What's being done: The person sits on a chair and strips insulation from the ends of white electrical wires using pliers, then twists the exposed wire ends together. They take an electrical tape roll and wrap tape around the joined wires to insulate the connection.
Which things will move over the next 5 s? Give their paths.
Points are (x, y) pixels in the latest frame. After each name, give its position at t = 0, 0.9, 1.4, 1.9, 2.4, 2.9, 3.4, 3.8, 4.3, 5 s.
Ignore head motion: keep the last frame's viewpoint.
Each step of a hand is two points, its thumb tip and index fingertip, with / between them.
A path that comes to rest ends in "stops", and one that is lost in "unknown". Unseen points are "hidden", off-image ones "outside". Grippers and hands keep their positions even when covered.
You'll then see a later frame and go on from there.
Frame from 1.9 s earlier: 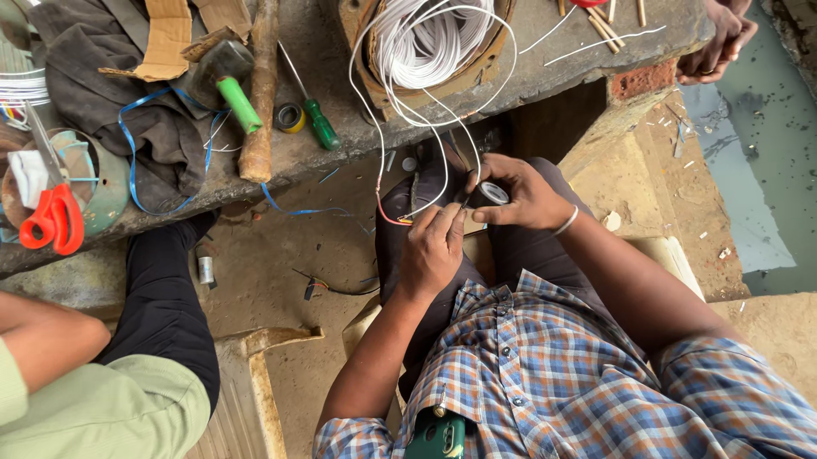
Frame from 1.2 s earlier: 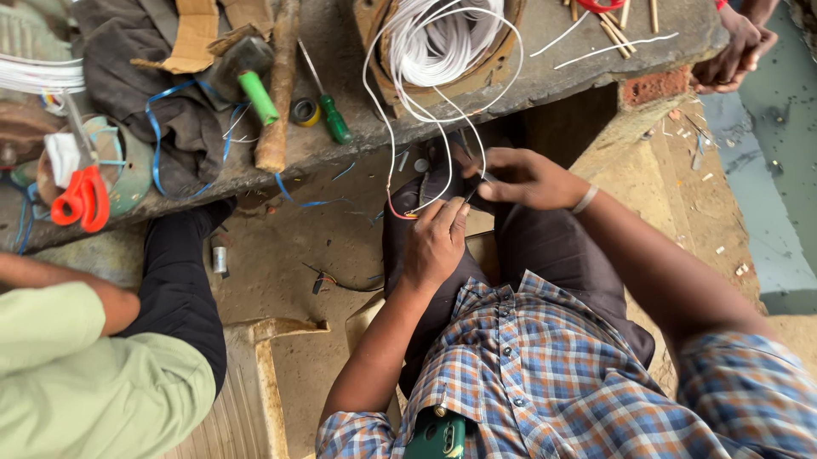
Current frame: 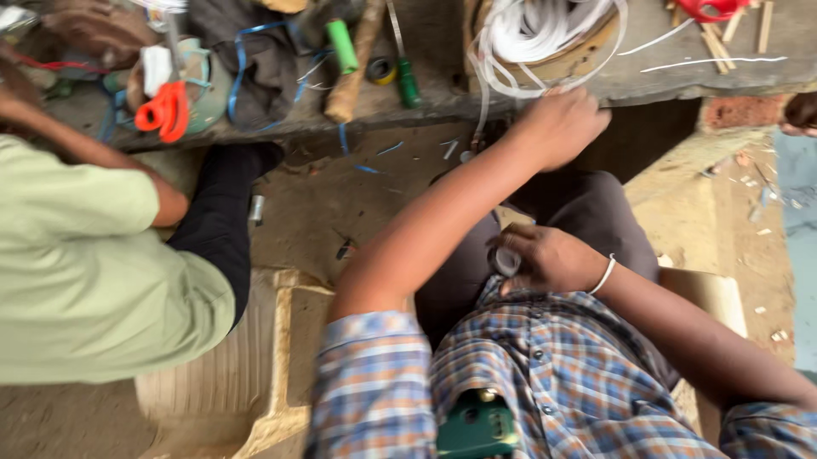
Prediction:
black electrical tape roll: (506, 261) (471, 205) (561, 170) (593, 155) (613, 148) (562, 215) (522, 220) (521, 215) (504, 203) (511, 216)
white wires with colored leads: (511, 92) (474, 137) (482, 145) (493, 150) (481, 139) (488, 146) (481, 162) stops
left hand: (596, 121)/(598, 119) (463, 186)/(465, 179) (491, 202)/(488, 196) (471, 196)/(458, 178) (480, 197)/(491, 157) (486, 216)/(500, 209) (502, 221)/(505, 205) (497, 216)/(500, 207) (489, 200)/(490, 178) (486, 210)/(498, 195)
right hand: (504, 298)/(490, 245) (481, 208)/(469, 187) (609, 165)/(544, 163) (656, 144)/(567, 151) (680, 133)/(587, 143) (550, 243)/(553, 189) (512, 245)/(515, 198) (523, 233)/(513, 195) (509, 223)/(501, 175) (514, 238)/(505, 198)

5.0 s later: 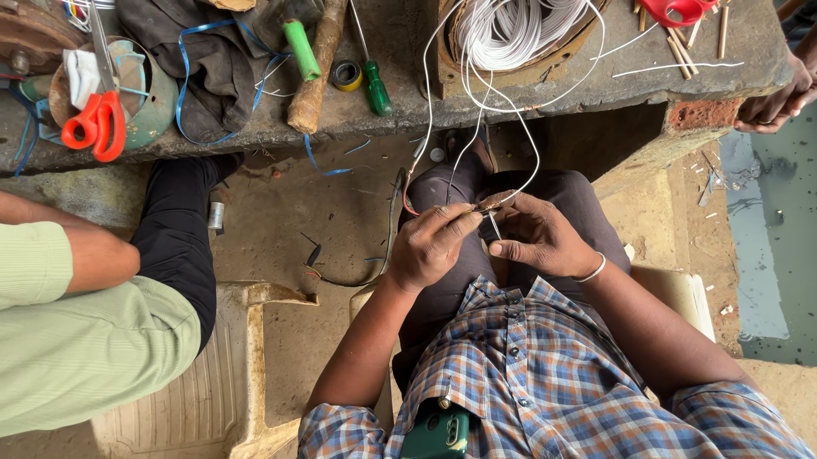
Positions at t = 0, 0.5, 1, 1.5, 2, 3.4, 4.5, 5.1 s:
black electrical tape roll: (490, 228) (479, 194) (491, 216) (488, 205) (486, 211) (485, 197) (497, 224) (494, 215)
left hand: (464, 223)/(477, 209) (472, 222)/(472, 212) (468, 218)/(472, 210) (475, 218)/(475, 209) stops
right hand: (494, 251)/(483, 210) (495, 251)/(489, 167) (490, 238)/(484, 203) (486, 204)/(488, 184) (504, 240)/(492, 186) (487, 221)/(485, 172) (514, 255)/(489, 196) (494, 237)/(488, 202)

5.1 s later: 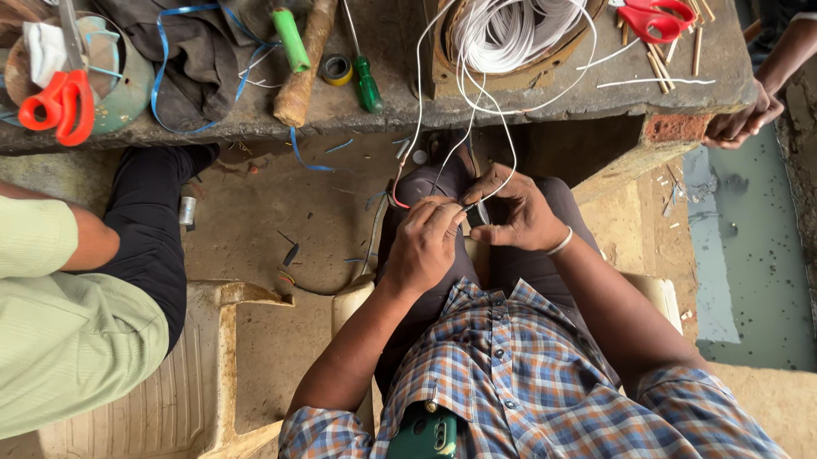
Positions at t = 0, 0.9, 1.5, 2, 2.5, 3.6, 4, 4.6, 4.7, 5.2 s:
black electrical tape roll: (477, 217) (472, 220) (482, 218) (479, 221) (489, 191) (488, 219) (489, 191) (489, 227) (467, 205) (492, 219)
left hand: (459, 215)/(459, 208) (455, 219)/(457, 213) (461, 218)/(461, 208) (459, 217)/(456, 212) (471, 227)/(468, 220) (471, 227)/(469, 218) (475, 230)/(471, 224) (465, 221)/(462, 209) (472, 229)/(474, 222) (473, 228)/(471, 218)
right hand: (477, 238)/(472, 203) (483, 246)/(464, 191) (478, 241)/(472, 206) (476, 244)/(467, 210) (479, 194)/(487, 165) (475, 245)/(474, 216) (481, 197)/(484, 172) (516, 254)/(472, 212) (483, 223)/(470, 177) (479, 247)/(475, 216)

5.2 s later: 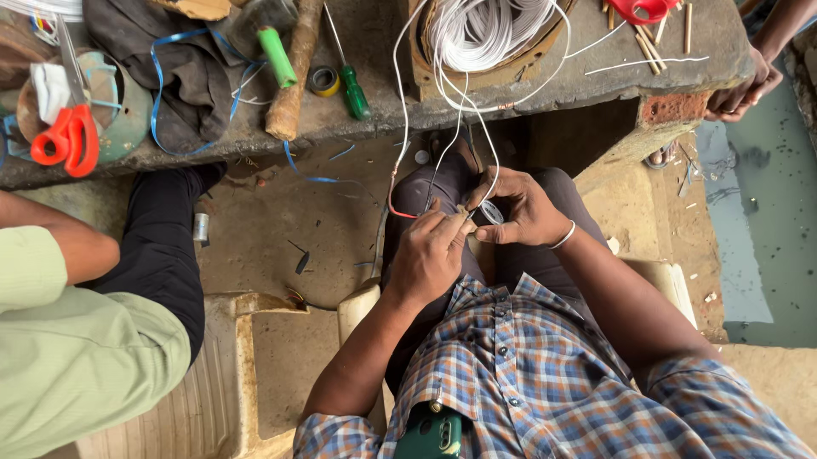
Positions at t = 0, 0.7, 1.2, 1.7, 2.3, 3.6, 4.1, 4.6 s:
black electrical tape roll: (489, 214) (482, 199) (489, 216) (460, 206) (485, 221) (482, 191) (489, 213) (484, 217)
right hand: (478, 243)/(473, 212) (470, 202)/(465, 185) (477, 240)/(474, 207) (475, 196)/(466, 174) (484, 250)/(466, 219) (472, 200)/(467, 169) (480, 239)/(475, 205) (475, 243)/(467, 212)

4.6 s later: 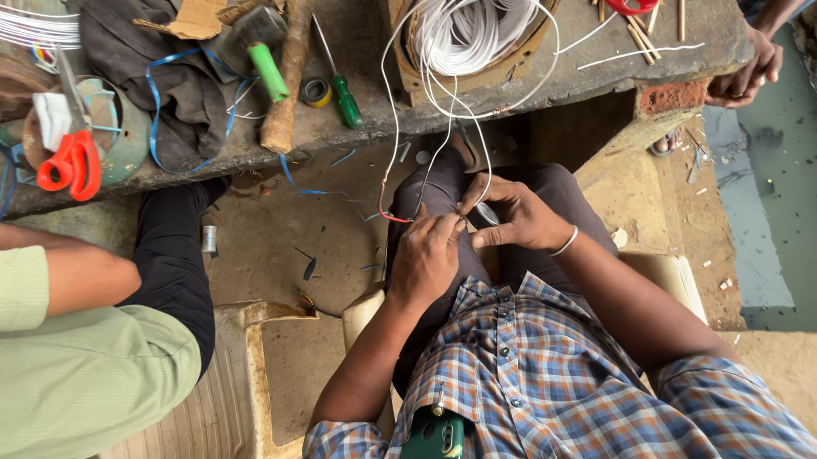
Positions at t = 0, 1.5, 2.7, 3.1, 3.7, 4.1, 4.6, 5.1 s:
black electrical tape roll: (483, 217) (481, 213) (506, 203) (499, 162) (476, 212) (486, 198) (487, 206) (482, 247)
white wires with colored leads: (430, 168) (432, 170) (443, 150) (420, 111) (427, 100) (422, 141) stops
left hand: (462, 226)/(458, 218) (464, 227)/(463, 216) (471, 217)/(478, 199) (484, 73)/(494, 76) (469, 80)/(454, 64) (497, 213)/(490, 166) (476, 203)/(476, 187) (468, 229)/(473, 215)
right hand: (474, 244)/(464, 212) (482, 253)/(459, 207) (498, 229)/(491, 180) (483, 180)/(493, 153) (479, 239)/(465, 198) (491, 223)/(492, 175) (489, 225)/(487, 172) (491, 269)/(469, 225)

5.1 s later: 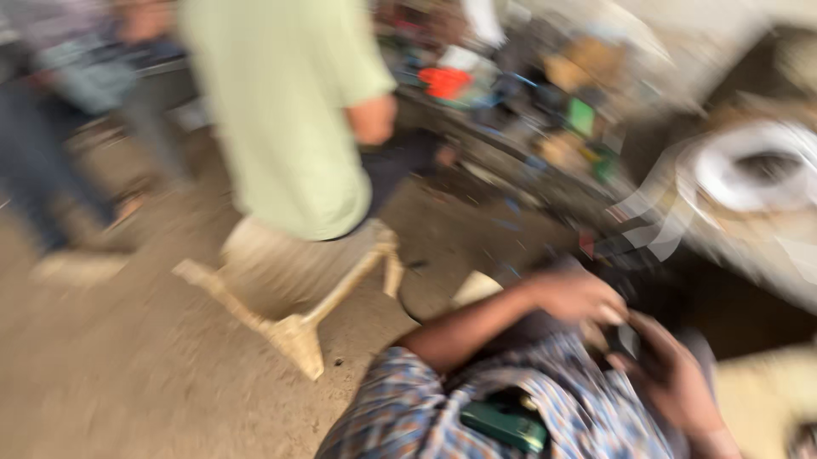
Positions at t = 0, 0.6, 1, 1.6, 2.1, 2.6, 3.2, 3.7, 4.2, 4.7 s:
black electrical tape roll: (622, 340) (609, 308) (673, 253) (688, 272) (620, 256) (622, 259) (618, 266) (600, 261) (620, 268) (617, 274)
white wires with colored leads: (645, 229) (648, 238) (669, 224) (650, 227) (649, 217) (653, 223) (656, 226) stops
left hand: (615, 323)/(624, 320) (612, 239)/(621, 244) (626, 260)/(629, 261) (598, 258)/(600, 254) (603, 260)/(608, 236) (589, 267)/(615, 248) (609, 259)/(606, 257) (604, 268)/(604, 265) (605, 258)/(601, 256) (603, 261)/(599, 258)
right hand: (614, 362)/(624, 317) (613, 314)/(613, 293) (698, 267)/(677, 245) (707, 285)/(688, 257) (612, 273)/(618, 235) (614, 277)/(616, 239) (612, 288)/(612, 250) (615, 300)/(613, 260) (608, 287)/(617, 256) (630, 293)/(621, 245)

